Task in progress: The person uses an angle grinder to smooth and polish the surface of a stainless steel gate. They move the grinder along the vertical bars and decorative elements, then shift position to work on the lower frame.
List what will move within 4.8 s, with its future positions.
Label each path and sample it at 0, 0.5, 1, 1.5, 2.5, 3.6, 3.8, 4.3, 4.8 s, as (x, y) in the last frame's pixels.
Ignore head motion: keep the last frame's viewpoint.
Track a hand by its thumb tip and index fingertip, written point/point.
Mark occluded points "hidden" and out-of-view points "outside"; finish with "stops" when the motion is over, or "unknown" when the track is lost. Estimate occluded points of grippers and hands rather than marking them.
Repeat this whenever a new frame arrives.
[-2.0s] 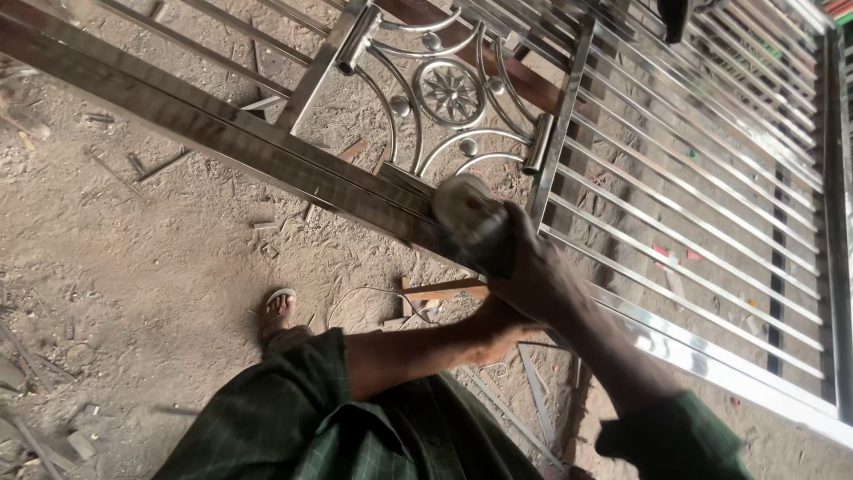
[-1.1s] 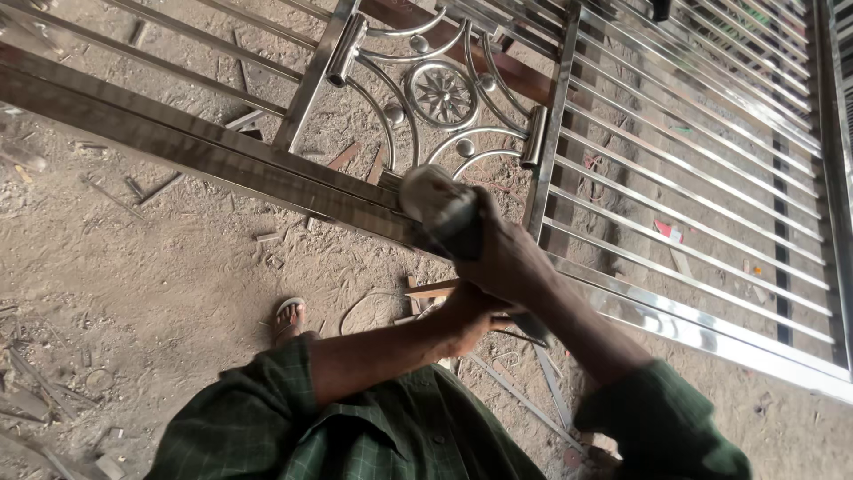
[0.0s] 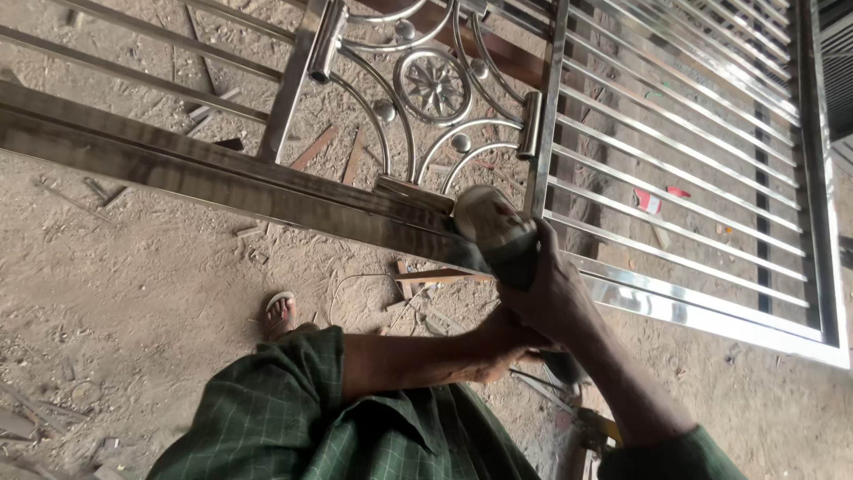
angle grinder with polishing disc: (513, 261) (501, 251) (488, 251) (475, 246) (495, 287) (453, 252) (444, 247) (417, 259) (421, 279)
left hand: (566, 344)/(563, 314) (558, 321)/(562, 295) (546, 312)/(554, 288) (539, 319)/(545, 299) (521, 338)/(545, 345) (460, 279)/(505, 319) (443, 270)/(494, 308) (424, 301)/(468, 318) (420, 333)/(460, 356)
right hand: (502, 289)/(539, 217) (488, 277)/(517, 197) (489, 275)/(506, 204) (478, 274)/(497, 202) (480, 265)/(528, 215) (435, 223)/(502, 194) (427, 223)/(497, 193) (399, 232)/(470, 193) (395, 243)/(481, 200)

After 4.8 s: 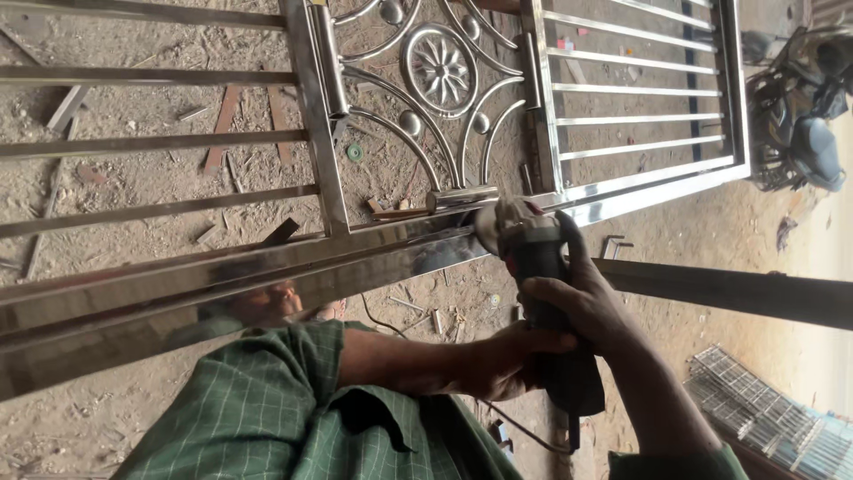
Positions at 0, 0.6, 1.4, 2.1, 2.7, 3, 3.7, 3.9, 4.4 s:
angle grinder with polishing disc: (544, 293) (550, 282) (525, 307) (215, 210) (240, 217) (325, 248) outside outside hidden
left hand: (572, 340)/(586, 333) (565, 330)/(574, 329) (479, 370)/(477, 308) (175, 345)/(145, 240) (239, 321)/(207, 261) (300, 364)/(262, 291) outside/(50, 456) outside outside
right hand: (528, 282)/(562, 205) (543, 265)/(590, 210) (541, 331)/(511, 289) (238, 264)/(203, 230) (245, 288)/(221, 267) (330, 294)/(289, 255) outside outside unknown

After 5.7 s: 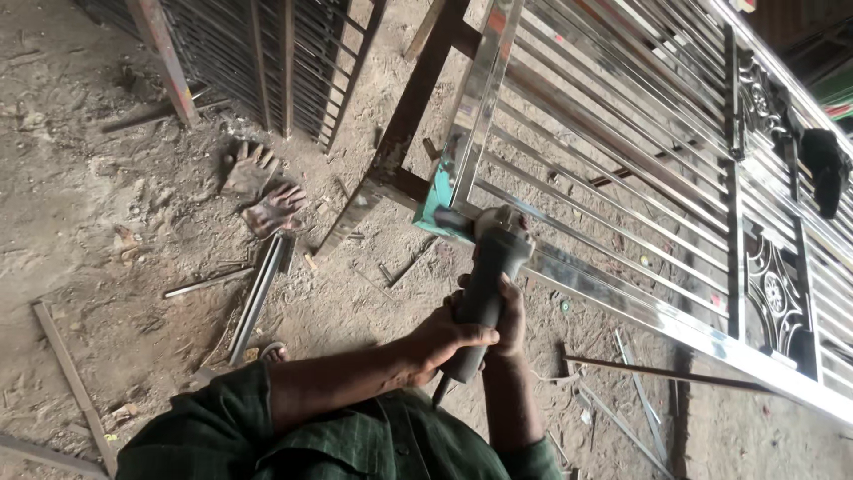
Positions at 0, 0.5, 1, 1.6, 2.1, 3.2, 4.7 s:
angle grinder with polishing disc: (486, 283) (488, 303) (456, 286) (460, 275) (464, 269) (483, 236) (476, 237)
left hand: (491, 335)/(475, 311) (489, 363)/(489, 337) (461, 345)/(456, 323) (463, 328)/(455, 301) (477, 323)/(467, 301) (526, 283)/(495, 248) (517, 285)/(484, 255)
right hand: (499, 276)/(468, 266) (502, 299)/(473, 284) (470, 286)/(443, 274) (473, 270)/(449, 261) (480, 267)/(445, 265) (497, 235)/(464, 230) (494, 246)/(461, 243)

